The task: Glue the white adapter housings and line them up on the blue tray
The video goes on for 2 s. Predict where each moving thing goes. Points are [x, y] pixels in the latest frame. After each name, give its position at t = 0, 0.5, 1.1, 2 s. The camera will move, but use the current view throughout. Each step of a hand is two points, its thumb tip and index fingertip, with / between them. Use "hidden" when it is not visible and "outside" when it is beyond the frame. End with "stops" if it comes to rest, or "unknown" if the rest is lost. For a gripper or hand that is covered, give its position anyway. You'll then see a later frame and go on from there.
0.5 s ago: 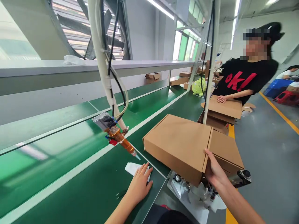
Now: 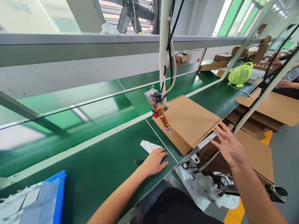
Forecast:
left hand: [167, 165]/[169, 156] [172, 170]/[173, 161] [158, 158]/[156, 151] [160, 160]/[160, 153]
right hand: [217, 133]/[214, 126] [188, 124]/[186, 118] [196, 122]/[195, 106] [195, 118]/[196, 104]

